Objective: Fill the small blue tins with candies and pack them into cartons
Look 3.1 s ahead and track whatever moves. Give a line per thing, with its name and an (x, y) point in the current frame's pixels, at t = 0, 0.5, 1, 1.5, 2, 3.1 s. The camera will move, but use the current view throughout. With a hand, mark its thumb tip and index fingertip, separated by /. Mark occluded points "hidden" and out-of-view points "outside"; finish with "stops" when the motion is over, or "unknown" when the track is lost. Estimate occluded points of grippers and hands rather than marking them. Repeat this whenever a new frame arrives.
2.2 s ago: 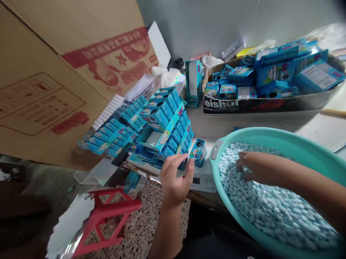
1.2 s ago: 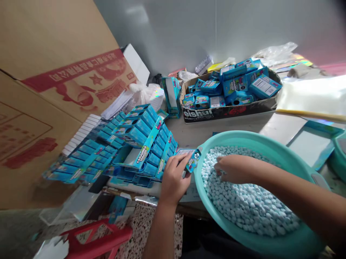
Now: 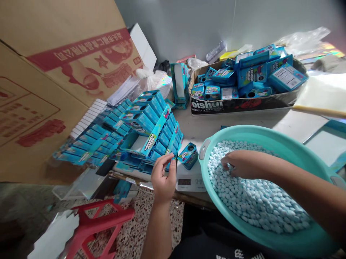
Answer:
left hand: (173, 161)/(173, 156) (174, 161)/(175, 157) (198, 169)/(198, 163) (223, 185)/(223, 188) (226, 185)/(226, 186) (190, 147)/(192, 145)
right hand: (234, 173)/(228, 172) (235, 173)/(228, 172) (231, 167)/(230, 169) (236, 163)/(227, 159) (235, 165)/(227, 159) (232, 164)/(228, 158)

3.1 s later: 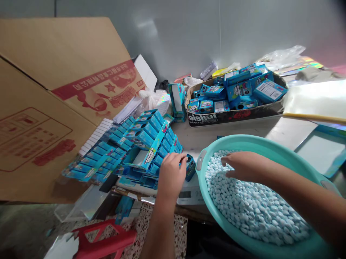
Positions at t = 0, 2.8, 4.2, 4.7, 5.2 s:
small blue candy tin: (189, 167) (132, 163) hidden hidden hidden
small blue candy tin: hidden hidden (236, 94) (231, 124) (237, 168)
left hand: (187, 158)/(188, 157) (131, 170)/(122, 145) unknown
right hand: (228, 174)/(224, 167) (226, 171)/(229, 173) (240, 103)/(238, 98) (248, 103)/(240, 98) (240, 163)/(241, 176)

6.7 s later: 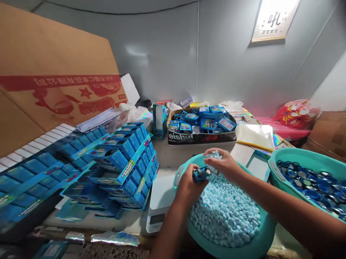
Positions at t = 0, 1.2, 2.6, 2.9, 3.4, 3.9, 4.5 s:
small blue candy tin: (201, 175) (205, 179) (206, 180) (205, 179) (204, 177) (208, 181) (206, 180)
handful of pale blue candies: (214, 158) (215, 165) (216, 165) (214, 167) (215, 165) (216, 165) (213, 170)
left hand: (206, 182)/(200, 171) (212, 186)/(207, 172) (214, 186)/(209, 172) (214, 185)/(210, 172) (212, 183)/(208, 171) (213, 185)/(213, 177) (213, 185)/(210, 171)
right hand: (204, 161)/(204, 157) (210, 154)/(213, 157) (209, 155)/(215, 159) (214, 153)/(216, 160) (220, 149)/(217, 159) (220, 149)/(215, 158) (217, 150)/(214, 158)

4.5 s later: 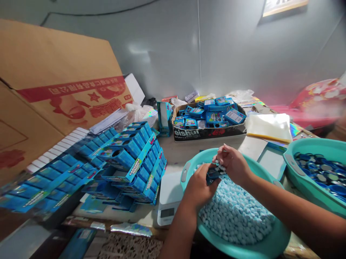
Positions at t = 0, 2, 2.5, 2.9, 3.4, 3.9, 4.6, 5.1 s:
small blue candy tin: (213, 176) (206, 167) (206, 168) (205, 168) (206, 170) (211, 172) stops
left hand: (220, 181)/(217, 167) (214, 173)/(207, 167) unknown

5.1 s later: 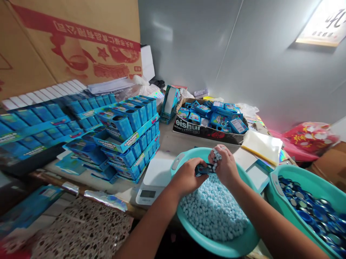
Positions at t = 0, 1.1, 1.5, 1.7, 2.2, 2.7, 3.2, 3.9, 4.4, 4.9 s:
small blue candy tin: (204, 170) (198, 168) (197, 167) (197, 167) (196, 165) (196, 164) (195, 165) (195, 165) (196, 162) (159, 165)
right hand: (216, 147)/(217, 152) (217, 149)/(215, 157) (212, 149)/(210, 158) (212, 150)/(210, 159) (208, 156)/(199, 158) (205, 158)/(203, 161) (204, 159)/(205, 168) (203, 162)/(200, 164) (209, 155)/(205, 156) (197, 192)/(189, 180)

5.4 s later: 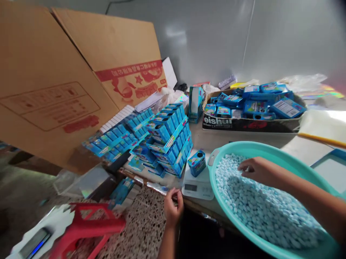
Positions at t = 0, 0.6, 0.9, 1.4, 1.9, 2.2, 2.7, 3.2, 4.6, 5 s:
left hand: (180, 193)/(175, 187) (179, 198)/(182, 192) (179, 198)/(183, 192) (179, 198)/(183, 194) (179, 199)/(183, 195) (179, 200)/(183, 195) (179, 201)/(184, 196) (179, 200)/(184, 195) (212, 179)/(205, 157) (278, 190)/(267, 156)
right hand: (243, 174)/(238, 173) (242, 164)/(240, 163) (239, 163)/(237, 162) (196, 152)/(197, 151) (196, 154)/(199, 154) (200, 154)/(200, 154) (200, 155)/(198, 155) (201, 155)/(194, 158) (222, 132)/(197, 136) (258, 129)/(233, 129)

